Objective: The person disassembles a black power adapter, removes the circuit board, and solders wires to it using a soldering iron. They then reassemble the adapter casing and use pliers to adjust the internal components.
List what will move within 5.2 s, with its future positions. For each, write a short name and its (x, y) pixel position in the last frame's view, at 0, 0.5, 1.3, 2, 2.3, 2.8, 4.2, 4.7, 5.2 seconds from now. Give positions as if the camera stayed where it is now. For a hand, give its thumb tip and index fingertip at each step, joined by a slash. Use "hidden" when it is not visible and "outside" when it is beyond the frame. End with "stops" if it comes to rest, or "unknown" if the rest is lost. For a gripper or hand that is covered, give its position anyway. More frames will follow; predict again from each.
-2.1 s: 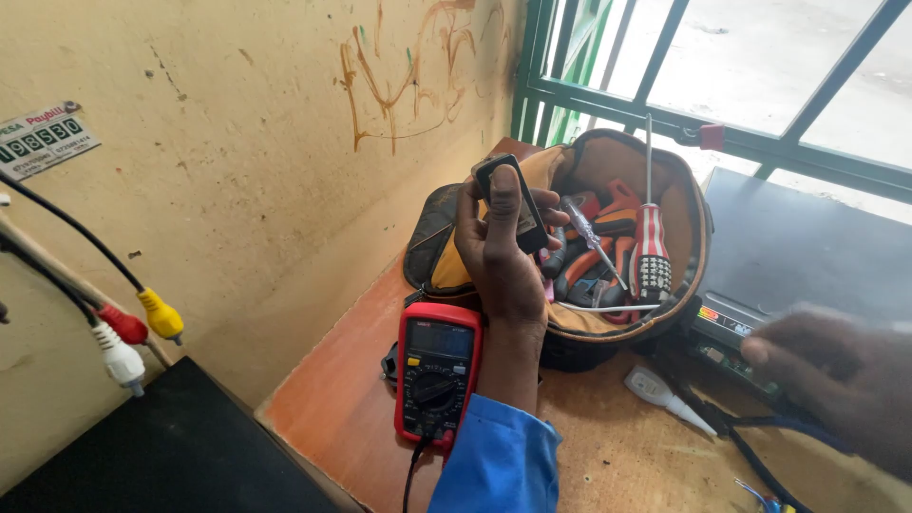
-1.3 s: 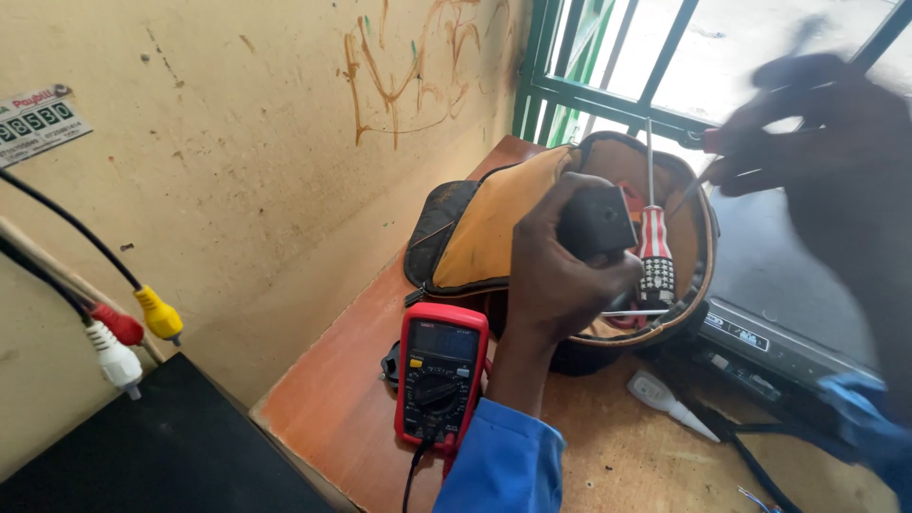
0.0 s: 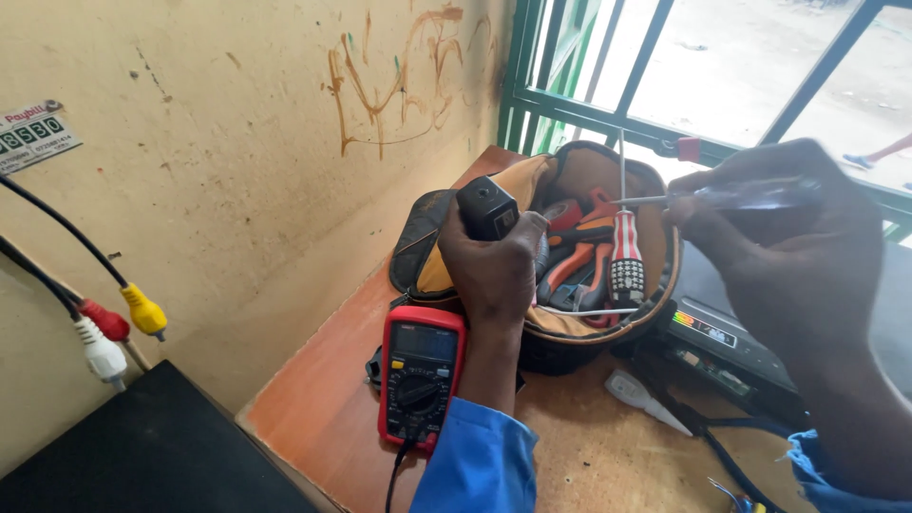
black power adapter casing: (487, 209) (483, 213) (499, 216) (488, 218) (484, 214) (495, 216) (586, 256) (599, 272) (603, 274)
clear-handled tester screwdriver: (720, 197) (613, 224) (559, 270) (559, 270) (559, 270) hidden hidden hidden hidden
red and white flag-pattern screwdriver: (626, 232) (626, 232) (630, 223) (639, 223) (613, 213) (623, 186) (623, 215) stops
orange and black needle-nose pliers: (581, 249) (581, 249) (581, 249) (581, 249) (581, 249) (564, 225) (699, 306) (703, 323) (715, 316)
left hand: (539, 217)/(513, 211) (529, 220)/(509, 213) (543, 230)/(524, 225) (535, 228)/(512, 220) (531, 222)/(512, 214) (537, 225)/(504, 218) (593, 258)/(596, 228) (609, 241)/(607, 247) (613, 240)/(608, 248)
right hand: (669, 194)/(704, 184) (594, 222)/(593, 208) (625, 300)/(625, 254) (646, 287)/(648, 262) (612, 255)/(603, 250) (563, 284)/(552, 277) (716, 309)/(716, 274) (719, 318)/(717, 302) (721, 306)/(733, 317)

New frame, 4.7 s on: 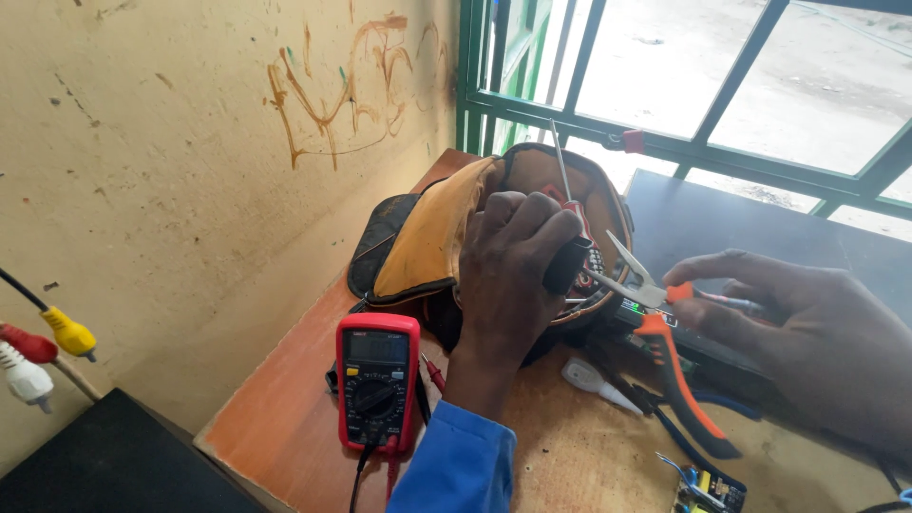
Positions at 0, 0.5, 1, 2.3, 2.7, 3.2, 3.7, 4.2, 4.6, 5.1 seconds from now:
black power adapter casing: (567, 265) (571, 266) (575, 262) (577, 266) (572, 266) (547, 248) (599, 278) (646, 309) (729, 389) (743, 402)
orange and black needle-nose pliers: (667, 306) (677, 299) (683, 307) (674, 303) (673, 304) (686, 213) (600, 229) (530, 242) stops
black power cord with plug and stripped wires: hidden (871, 510) (871, 510) (871, 510) (871, 510) (871, 510) (871, 510) (700, 480) (882, 443) (887, 465)
left hand: (574, 234)/(572, 240) (578, 232)/(574, 241) (575, 212)/(577, 237) (577, 224)/(577, 249) (577, 224)/(575, 244) (552, 226)/(548, 224) (616, 264)/(608, 257) (651, 305)/(661, 276) (735, 390)/(761, 351) (763, 411)/(762, 365)
right hand: (683, 301)/(681, 286) (684, 289)/(697, 299) (690, 298)/(690, 347) (670, 291)/(735, 347) (684, 362)/(639, 281) (696, 185)/(763, 267) (644, 216)/(627, 224) (664, 482)/(657, 476) (823, 433)/(866, 389) (827, 452)/(844, 462)

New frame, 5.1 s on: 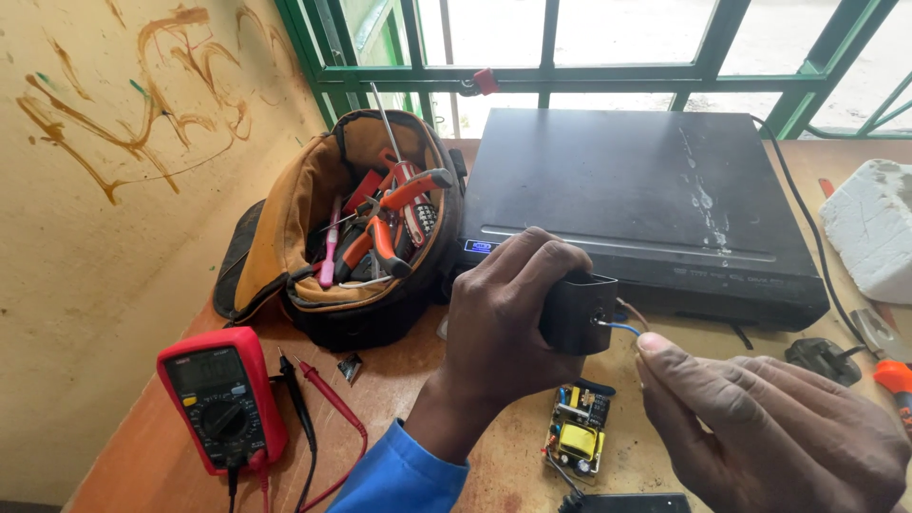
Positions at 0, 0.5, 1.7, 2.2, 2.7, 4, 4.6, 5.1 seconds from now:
black power adapter casing: (579, 313) (589, 308) (602, 320) (610, 328) (615, 333) (630, 342) (618, 331) (603, 316)
black power cord with plug and stripped wires: (648, 339) (633, 348) (651, 363) (657, 365) (651, 342) (665, 339) (653, 336) (642, 330)
left hand: (601, 316)/(583, 274) (598, 322)/(577, 275) (585, 318)/(586, 283) (588, 336)/(595, 289) (594, 309)/(603, 297) (610, 312)/(618, 305) (596, 291)/(601, 300) (595, 259)/(583, 283)
right hand: (642, 339)/(652, 344) (625, 359)/(639, 354) (648, 361)/(641, 332) (635, 384)/(648, 355) (653, 338)/(649, 325) (662, 345)/(665, 349) (660, 345)/(652, 359) (664, 352)/(628, 357)

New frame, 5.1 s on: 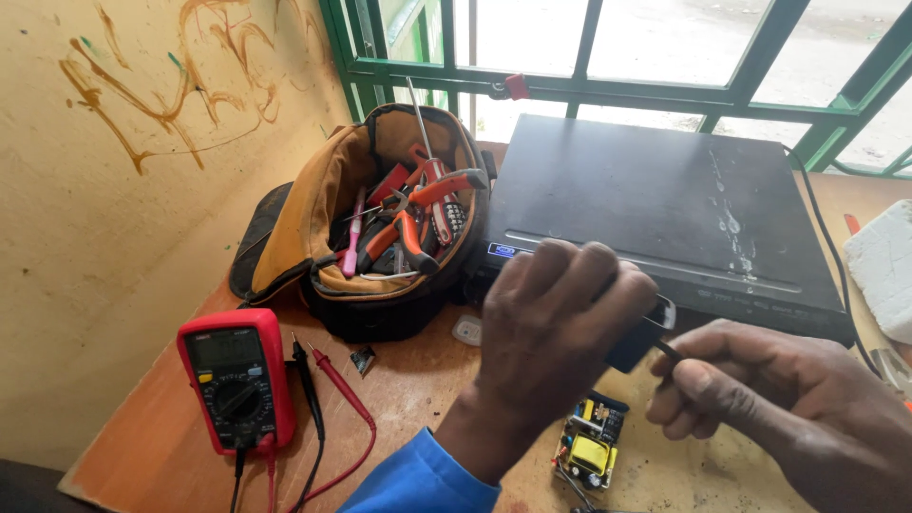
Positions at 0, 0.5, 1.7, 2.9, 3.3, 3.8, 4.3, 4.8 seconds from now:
black power adapter casing: (641, 335) (659, 353) (653, 300) (628, 296) (634, 301) (647, 305) (674, 310) (667, 306)
black power cord with plug and stripped wires: (670, 352) (679, 356) (714, 397) (699, 397) (668, 403) (655, 400) (633, 361) (626, 365)
left hand: (637, 276)/(623, 300) (657, 299)/(648, 322) (637, 332)/(641, 217) (621, 323)/(620, 224) (646, 334)/(632, 231) (650, 354)/(649, 236) (675, 355)/(667, 245) (673, 354)/(665, 241)
right hand: (692, 377)/(652, 379) (679, 362)/(659, 397) (655, 364)/(657, 364) (633, 366)/(638, 364) (676, 344)/(681, 332) (652, 346)/(652, 319) (675, 340)/(663, 291) (667, 346)/(647, 311)

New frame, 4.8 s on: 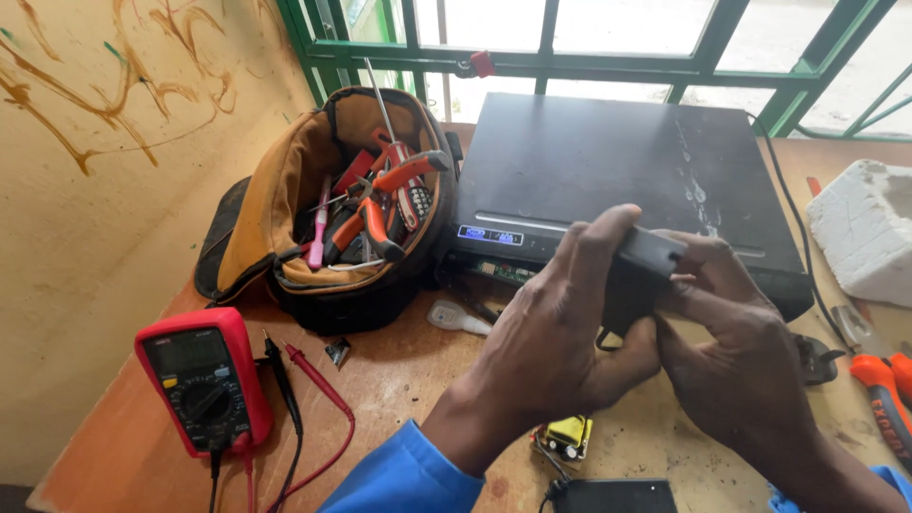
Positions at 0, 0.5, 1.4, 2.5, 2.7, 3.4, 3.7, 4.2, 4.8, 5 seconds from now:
black power adapter casing: (638, 281) (662, 282) (652, 296) (656, 461) hidden hidden hidden (659, 446) stops
black power cord with plug and stripped wires: (604, 342) (714, 276) (717, 300) (613, 455) (599, 460) (615, 396) (612, 388) (632, 344) (624, 394) (628, 404)
green circuit board with thin cable: (566, 432) (566, 432) (566, 432) (542, 345) (532, 352) (530, 373) (530, 385) (543, 421) (534, 408) (529, 399)
flat black adapter lid: (614, 497) (614, 497) (614, 497) (614, 497) (614, 497) (585, 408) (585, 400) (521, 335) stops
left hand: (646, 329)/(635, 214) (689, 335)/(653, 221) (658, 301)/(639, 265) (540, 356)/(550, 315) (528, 372)/(515, 320) (502, 376)/(502, 323) (503, 378)/(524, 337) (534, 390)/(562, 372) (524, 364)/(533, 362) (555, 400)/(553, 395)
right hand: (643, 320)/(623, 286) (690, 304)/(694, 293) (819, 255)/(758, 268) (601, 477)/(599, 441) (603, 488)/(598, 455) (610, 435)/(631, 412) (609, 417)/(622, 394) (620, 357)/(617, 362) (611, 377)/(607, 392) (617, 388)/(616, 406)

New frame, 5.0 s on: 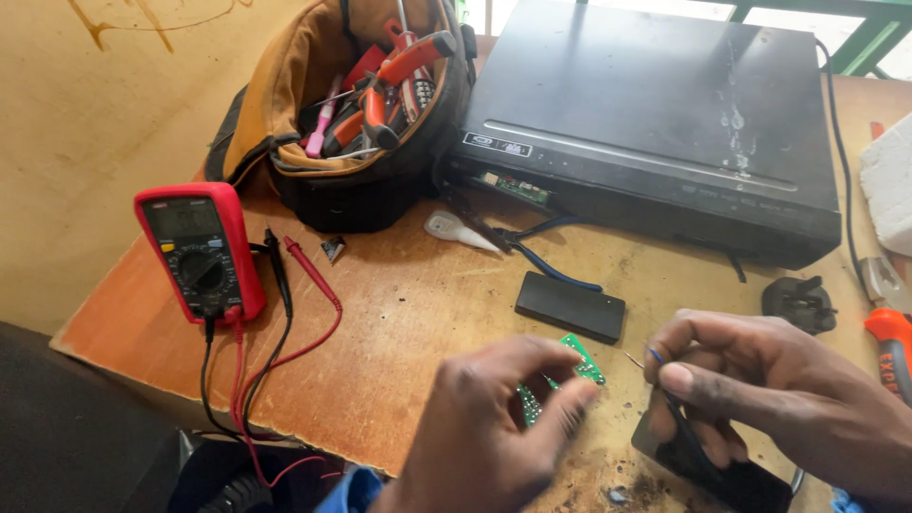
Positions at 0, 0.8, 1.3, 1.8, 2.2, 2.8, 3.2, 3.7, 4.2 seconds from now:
black power adapter casing: (710, 459) hidden hidden hidden hidden hidden (571, 471) (600, 418) (624, 408)
black power cord with plug and stripped wires: (670, 395) (603, 435) (584, 452) (593, 447) (594, 472) (630, 498) (533, 410) (578, 366) (623, 347)
green circuit board with thin cable: (561, 378) (525, 374) (525, 374) (551, 369) (544, 376) (553, 372) (745, 203) (653, 266) (642, 259)
left hand: (593, 384)/(589, 377) (610, 460)/(607, 441) (594, 446)/(580, 444) (598, 433)/(583, 434) (603, 445)/(586, 450) (624, 507)/(615, 495) (532, 356)/(531, 363) (595, 302)/(597, 301) (648, 307)/(657, 313)
right hand: (660, 376)/(654, 394) (603, 401)/(587, 400) (580, 397)/(549, 354) (596, 409)/(586, 353) (606, 394)/(591, 388) (570, 410)/(555, 343) (737, 230)/(786, 196) (649, 309)/(682, 255) (676, 319)/(652, 299)

